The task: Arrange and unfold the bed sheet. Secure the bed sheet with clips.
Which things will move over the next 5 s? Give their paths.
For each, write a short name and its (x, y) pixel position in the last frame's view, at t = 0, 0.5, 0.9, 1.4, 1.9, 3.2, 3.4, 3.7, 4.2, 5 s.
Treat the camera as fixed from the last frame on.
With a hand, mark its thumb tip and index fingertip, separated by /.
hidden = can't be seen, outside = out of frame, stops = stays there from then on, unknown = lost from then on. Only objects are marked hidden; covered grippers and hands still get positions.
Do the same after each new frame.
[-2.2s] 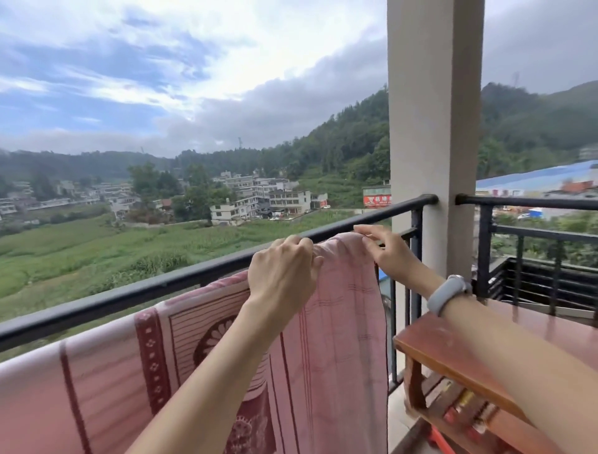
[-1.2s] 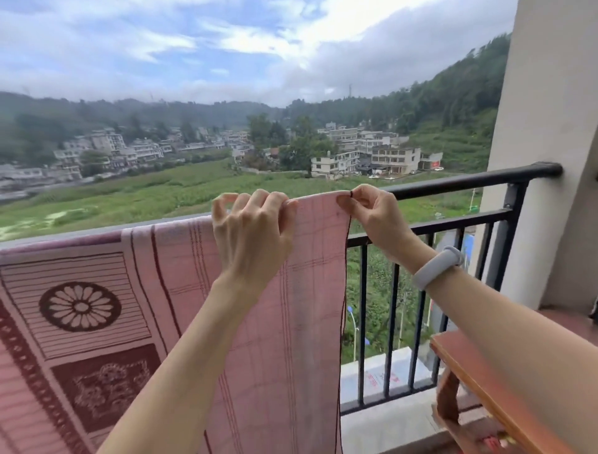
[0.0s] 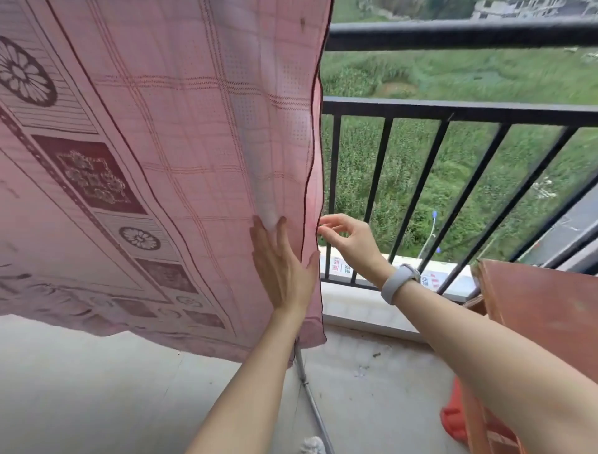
pink floral bed sheet: (163, 183) (163, 181) (135, 181) (107, 181) (85, 184) (415, 329) (415, 329) (415, 329) (415, 329) (102, 190)
white plastic clip: hidden hidden hidden hidden hidden outside outside outside (430, 221) (327, 175)
left hand: (316, 252)/(282, 219) (309, 248)/(280, 244) (287, 262)/(286, 274) (311, 251)/(302, 248) (265, 64)/(241, 48) outside outside/(579, 433) (544, 395)/(545, 369) (379, 245)/(381, 224) (286, 206)/(286, 198)
right hand: (318, 229)/(316, 221) (321, 219)/(319, 224) (331, 243)/(332, 245) (325, 257)/(322, 257) (301, 68)/(304, 22) outside outside outside (426, 224)/(426, 196) (306, 177)/(309, 177)

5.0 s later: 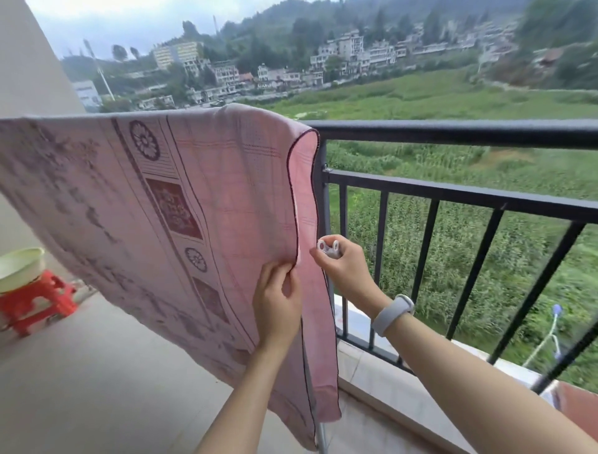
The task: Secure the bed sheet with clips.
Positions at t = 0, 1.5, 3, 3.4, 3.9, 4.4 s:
pink floral bed sheet: (173, 234) (197, 222) (323, 398) (323, 398) (323, 398) (231, 262)
white plastic clip: (330, 249) (350, 301) hidden hidden hidden (319, 307)
white plastic clip: outside outside outside outside outside (373, 379)
left hand: (289, 269)/(292, 262) (319, 268)/(318, 272) outside outside outside (321, 360)/(294, 353)
right hand: (311, 248)/(314, 249) (351, 311)/(361, 309) outside outside outside (367, 384)/(366, 361)

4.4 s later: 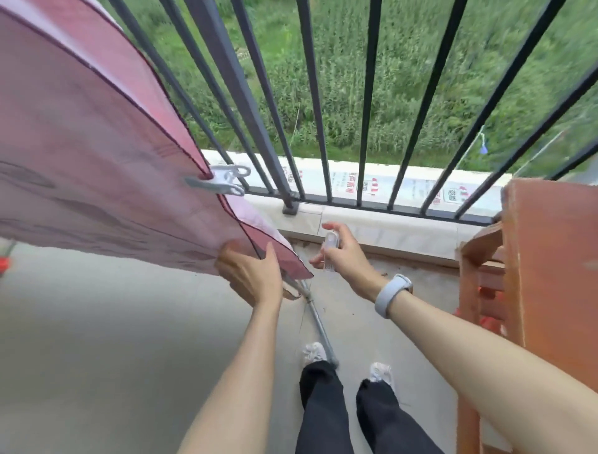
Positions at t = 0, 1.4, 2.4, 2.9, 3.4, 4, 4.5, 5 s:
pink floral bed sheet: (103, 159) (86, 172) (94, 165) (85, 158) (75, 152) (91, 88) stops
white plastic clip: (330, 246) (294, 258) (298, 268) (301, 261) (277, 265) (284, 247) stops
left hand: (268, 244)/(235, 246) (255, 252)/(261, 260) (253, 240)/(252, 255) (258, 244)/(256, 266) (256, 244)/(258, 274) (351, 304)/(340, 277) (573, 432)/outside (528, 371)/(542, 335)
right hand: (325, 251)/(320, 229) (282, 256)/(284, 258) (282, 271)/(286, 254) (298, 267)/(300, 253) (274, 271)/(280, 255) (394, 310)/(396, 284) outside outside

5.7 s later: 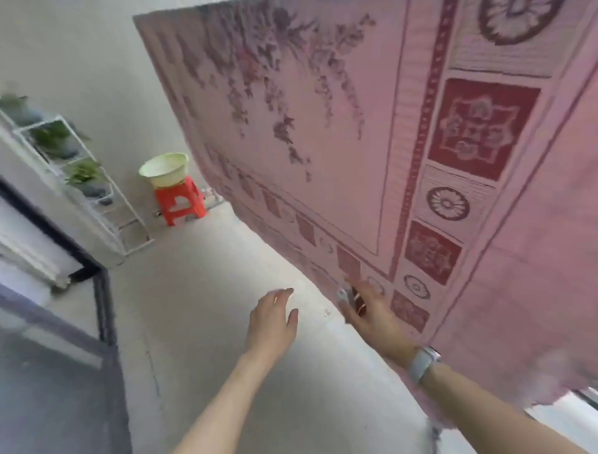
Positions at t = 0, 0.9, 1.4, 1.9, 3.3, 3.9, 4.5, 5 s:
pink floral bed sheet: (383, 178) (383, 178) (383, 178) (383, 178) (142, 45) (144, 44) (144, 47) (141, 48)
white plastic clip: (349, 297) (142, 92) (123, 68) (145, 60) (140, 35) (139, 33) (139, 35) (143, 27)
left hand: (293, 304)/(290, 282) (119, 113)/(116, 106) (107, 80)/(106, 75) (139, 72)/(142, 69) (141, 18)/(145, 18) (143, 18)/(143, 16) (146, 34)/(147, 35) (147, 39)/(148, 35)
right hand: (340, 296)/(342, 288) (147, 101)/(148, 90) (129, 75)/(129, 67) (151, 67)/(151, 61) (147, 40)/(145, 30) (145, 36)/(143, 25) (144, 39)/(143, 30) (144, 26)/(145, 24)

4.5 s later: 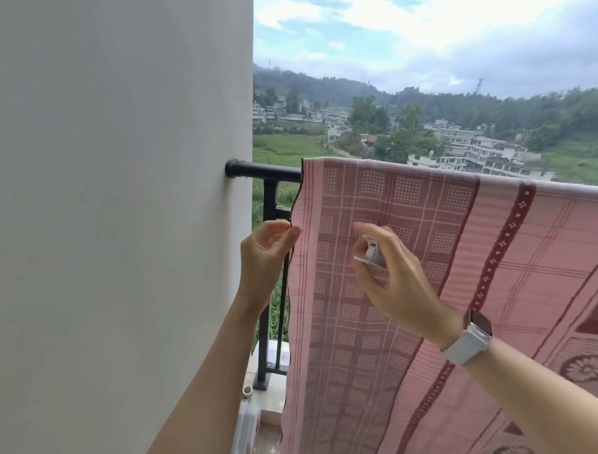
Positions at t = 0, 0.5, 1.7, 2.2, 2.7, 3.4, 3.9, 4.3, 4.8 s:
pink floral bed sheet: (444, 309) (440, 318) (429, 318) (432, 318) (430, 320) (437, 324) (436, 310) stops
white plastic clip: (372, 254) (348, 211) (340, 257) (287, 227) (285, 239) (294, 251) (312, 253) hidden hidden
left hand: (300, 228)/(297, 228) (320, 246)/(314, 230) (316, 258)/(322, 255) (302, 258)/(306, 257) (298, 261)/(302, 258) (296, 265)/(299, 262) (370, 330)/(357, 298) outside outside
right hand: (352, 258)/(350, 223) (340, 202)/(345, 197) (321, 262)/(308, 240) (265, 227)/(269, 214) (277, 229)/(285, 226) (280, 239)/(296, 237) (431, 327)/(411, 305) outside unknown

